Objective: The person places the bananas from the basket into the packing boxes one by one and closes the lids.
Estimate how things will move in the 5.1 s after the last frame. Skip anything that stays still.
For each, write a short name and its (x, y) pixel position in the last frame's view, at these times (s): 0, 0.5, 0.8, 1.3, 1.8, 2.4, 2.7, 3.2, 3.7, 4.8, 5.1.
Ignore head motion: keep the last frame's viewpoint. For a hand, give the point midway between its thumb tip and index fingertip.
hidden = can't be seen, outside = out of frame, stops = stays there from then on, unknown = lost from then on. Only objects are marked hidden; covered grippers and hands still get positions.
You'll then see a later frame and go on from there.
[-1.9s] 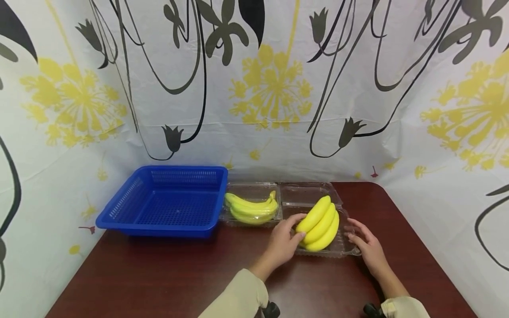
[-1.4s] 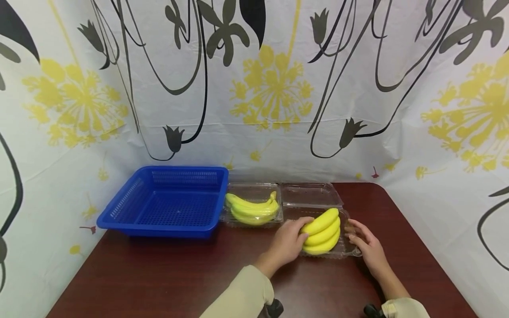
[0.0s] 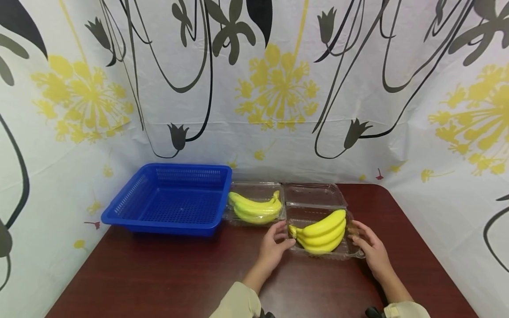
right hand: (358, 228) (361, 227) (364, 222) (362, 203) (362, 200) (362, 201) (363, 201) (368, 202) (372, 207) (368, 225) (368, 228)

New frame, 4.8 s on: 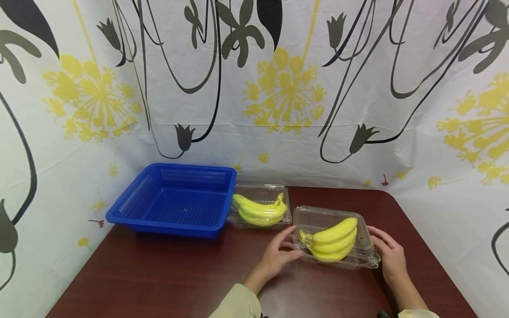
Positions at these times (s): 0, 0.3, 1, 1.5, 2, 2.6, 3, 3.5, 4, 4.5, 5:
yellow banana bunch: (332, 241) (332, 241) (331, 242) (330, 236) (327, 230) (328, 228) (328, 227) (327, 227) (327, 223) (325, 216) (325, 214)
clear plastic clamshell box: (334, 237) (334, 237) (333, 237) (329, 232) (326, 226) (327, 225) (328, 224) (328, 223) (328, 220) (326, 213) (325, 211)
left hand: (303, 239) (303, 238) (303, 240) (303, 235) (300, 231) (301, 231) (302, 230) (302, 227) (302, 224) (301, 225) (294, 228)
right hand: (373, 231) (374, 234) (375, 241) (375, 234) (372, 233) (371, 233) (373, 235) (374, 235) (372, 230) (365, 226) (357, 222)

